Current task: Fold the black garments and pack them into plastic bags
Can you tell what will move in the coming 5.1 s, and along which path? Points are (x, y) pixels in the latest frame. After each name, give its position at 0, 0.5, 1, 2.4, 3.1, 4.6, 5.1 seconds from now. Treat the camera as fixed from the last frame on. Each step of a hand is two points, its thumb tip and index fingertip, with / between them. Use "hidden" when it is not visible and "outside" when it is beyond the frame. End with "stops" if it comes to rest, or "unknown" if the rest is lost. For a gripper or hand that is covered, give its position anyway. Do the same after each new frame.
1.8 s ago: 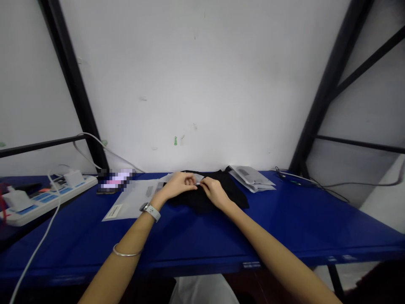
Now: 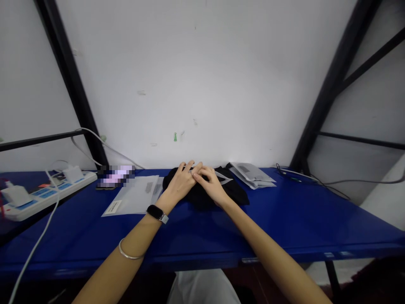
frosted plastic bag: (212, 175) (201, 174) (207, 176) (130, 196) stops
black garment: hidden (203, 175) hidden (202, 175) (196, 179) (203, 176) (207, 180)
left hand: (196, 177)/(203, 172) (193, 174)/(195, 174) (192, 180)/(207, 172) (201, 184)/(205, 169) (175, 182)/(187, 168) (167, 154)/(167, 154) (172, 156)/(170, 151)

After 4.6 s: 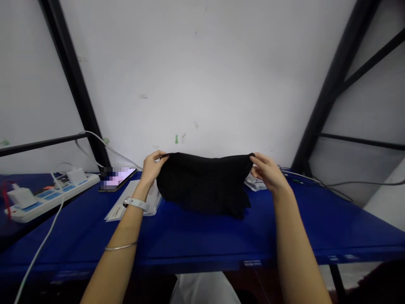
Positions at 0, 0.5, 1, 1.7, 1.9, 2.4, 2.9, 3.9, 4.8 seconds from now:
frosted plastic bag: (255, 180) (255, 180) (225, 179) (193, 178) (195, 178) (197, 178) (198, 176) (203, 178) (179, 173)
black garment: (204, 179) (208, 182) (204, 195) stops
black garment: hidden hidden hidden hidden hidden hidden hidden (205, 181) (214, 169)
left hand: (169, 156)/(169, 157) (173, 158)/(172, 154) (185, 187)/(186, 182) (184, 180)/(184, 164) (187, 182)/(189, 172) (200, 185)/(201, 187) (179, 173)/(181, 174) (198, 177)/(200, 177) (160, 177)/(180, 165)
right hand: (249, 158)/(252, 162) (240, 153)/(243, 147) unknown

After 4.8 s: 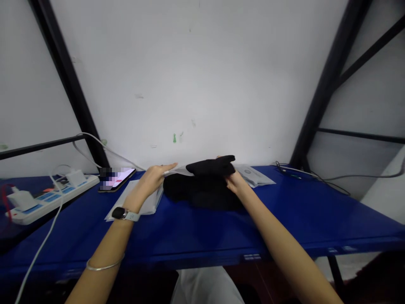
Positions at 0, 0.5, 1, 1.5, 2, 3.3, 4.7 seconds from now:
frosted plastic bag: (177, 171) (157, 182) (134, 195) stops
frosted plastic bag: (255, 176) (255, 176) (255, 176) (255, 176) (255, 176) (249, 173) (199, 174)
black garment: (212, 166) (218, 166) (197, 178) (205, 178) (204, 181) (200, 190) (200, 190)
right hand: (218, 164)/(216, 160) (226, 161)/(224, 159) (209, 181)/(202, 170) (221, 180)/(216, 165) (232, 181)/(229, 181) (249, 179)/(246, 174) (208, 180)/(207, 181)

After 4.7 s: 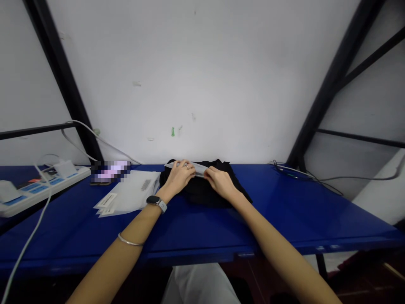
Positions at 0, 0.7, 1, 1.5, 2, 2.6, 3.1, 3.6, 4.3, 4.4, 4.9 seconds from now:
frosted plastic bag: (197, 169) (195, 166) (198, 167) (203, 169) (188, 163) (139, 187) (127, 191) stops
black garment: hidden hidden (201, 170) (206, 172) (219, 158) (215, 169) (208, 174) (214, 178) (210, 176) (209, 171) (209, 164)
left hand: (193, 174)/(195, 175) (183, 166)/(184, 167) (191, 168)/(190, 169) (196, 171)/(195, 172) (173, 164)/(187, 156) (137, 207)/(145, 188) (200, 185)/(204, 167) (211, 190)/(223, 176) (194, 182)/(204, 178) (180, 169)/(191, 157) (174, 144)/(170, 135)
right hand: (207, 175)/(205, 177) (209, 173)/(204, 173) (211, 173)/(204, 166) (214, 175)/(210, 168) (223, 163)/(218, 158) (223, 170)/(214, 162) (228, 174)/(215, 174) (218, 177)/(210, 174) (226, 177)/(221, 177) (230, 165)/(225, 166) (269, 133)/(267, 133)

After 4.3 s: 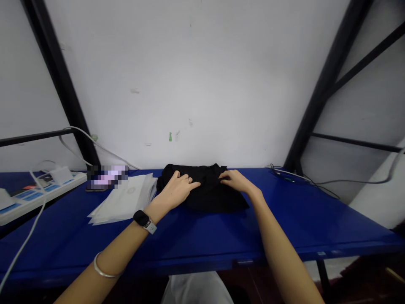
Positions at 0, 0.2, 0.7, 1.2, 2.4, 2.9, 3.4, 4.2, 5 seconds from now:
black garment: (206, 181) (205, 176) (204, 169) (201, 175) (197, 185) stops
left hand: (190, 187)/(201, 183) (176, 174)/(187, 162) (169, 150)/(165, 142) (168, 155)/(167, 152) unknown
right hand: (222, 182)/(218, 182) (226, 170)/(222, 171) (261, 139)/(259, 139) (233, 144)/(233, 139) unknown

